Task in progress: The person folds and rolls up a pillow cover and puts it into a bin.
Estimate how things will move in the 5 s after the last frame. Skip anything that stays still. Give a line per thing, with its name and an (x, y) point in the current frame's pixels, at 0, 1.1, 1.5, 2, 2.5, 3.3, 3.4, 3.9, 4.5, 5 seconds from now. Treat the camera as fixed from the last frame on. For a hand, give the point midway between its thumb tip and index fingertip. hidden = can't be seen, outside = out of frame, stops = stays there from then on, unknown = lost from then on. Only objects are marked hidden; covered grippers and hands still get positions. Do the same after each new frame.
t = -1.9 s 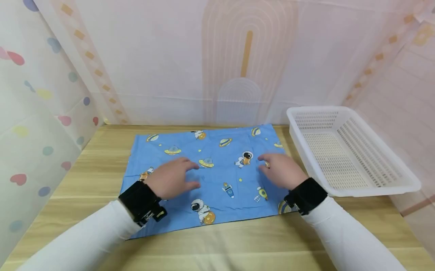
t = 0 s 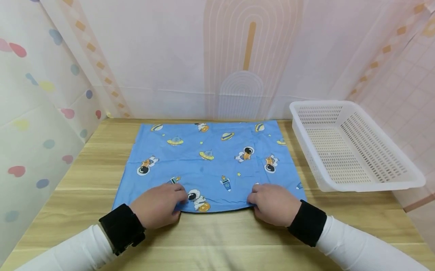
blue space-print pillow cover: (209, 163) (210, 163) (210, 163) (210, 163) (210, 163) (212, 163) (211, 163) (208, 166) (202, 165) (201, 165)
left hand: (173, 207) (159, 201) (146, 203) (133, 203) (121, 202) (105, 199) (103, 199) (97, 197) (87, 188) (77, 183)
right hand: (244, 206) (254, 201) (270, 200) (283, 199) (291, 200) (296, 203) (295, 204) (294, 202) (284, 194) (287, 189)

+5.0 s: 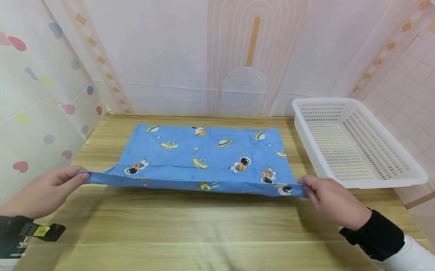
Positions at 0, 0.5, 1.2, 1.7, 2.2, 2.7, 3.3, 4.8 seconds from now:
blue space-print pillow cover: (203, 163) (197, 170) (194, 166) (193, 161) (194, 159) (192, 161) (192, 156) (195, 163)
left hand: (80, 179) (70, 178) (77, 161) (82, 151) (84, 144) (87, 139) (90, 134) (109, 143)
right hand: (289, 187) (291, 183) (288, 154) (283, 142) (278, 135) (269, 144) (270, 136) (265, 151)

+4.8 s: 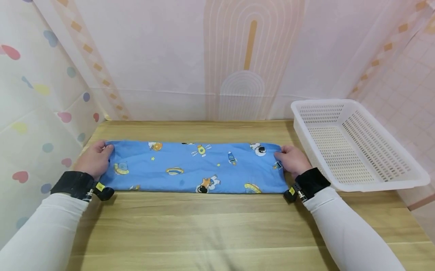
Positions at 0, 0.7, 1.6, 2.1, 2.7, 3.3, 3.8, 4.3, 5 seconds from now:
left hand: (106, 148) (105, 142) (111, 144) (112, 149) (114, 152) (110, 154) (108, 155) (107, 155) (150, 154)
right hand: (265, 154) (267, 154) (269, 157) (269, 159) (270, 159) (272, 160) (270, 160) (271, 156) (243, 162)

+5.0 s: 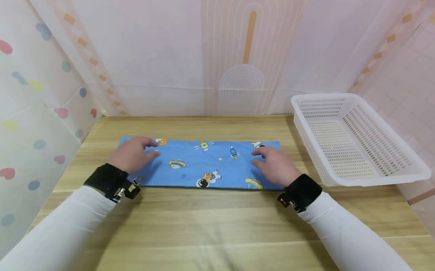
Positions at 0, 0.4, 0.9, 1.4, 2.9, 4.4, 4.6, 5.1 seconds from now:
blue space-print pillow cover: (199, 163) (199, 163) (198, 163) (198, 163) (198, 163) (197, 162) (198, 160) (204, 155)
left hand: (149, 149) (178, 165) (190, 172) (192, 174) (145, 174) (119, 174) (121, 174) (130, 172)
right hand: (242, 157) (217, 173) (207, 172) (207, 176) (248, 173) (246, 182) (247, 177) (251, 168)

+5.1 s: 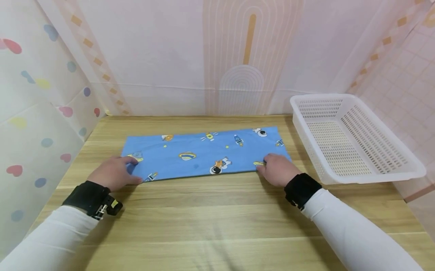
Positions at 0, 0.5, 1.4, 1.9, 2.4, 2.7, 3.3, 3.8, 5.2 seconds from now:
blue space-print pillow cover: (205, 154) (213, 151) (215, 151) (217, 151) (219, 151) (221, 151) stops
left hand: (132, 171) (143, 170) (132, 140) (136, 140) (134, 143) (136, 148) (135, 143) (139, 142) (143, 144)
right hand: (251, 167) (256, 155) (180, 168) (134, 186) (134, 193) (127, 198) (122, 197) (132, 192) (143, 186)

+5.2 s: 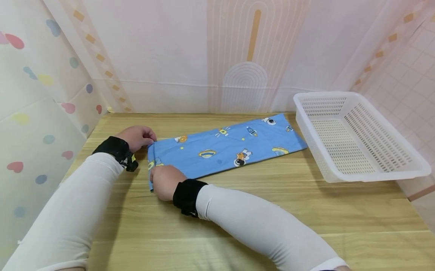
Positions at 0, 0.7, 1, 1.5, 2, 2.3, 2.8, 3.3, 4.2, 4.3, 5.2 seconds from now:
right hand: (146, 184) (147, 186) (147, 188) (143, 191) (141, 188) (139, 187) (140, 183) (142, 184) (142, 176) (143, 178) (151, 186)

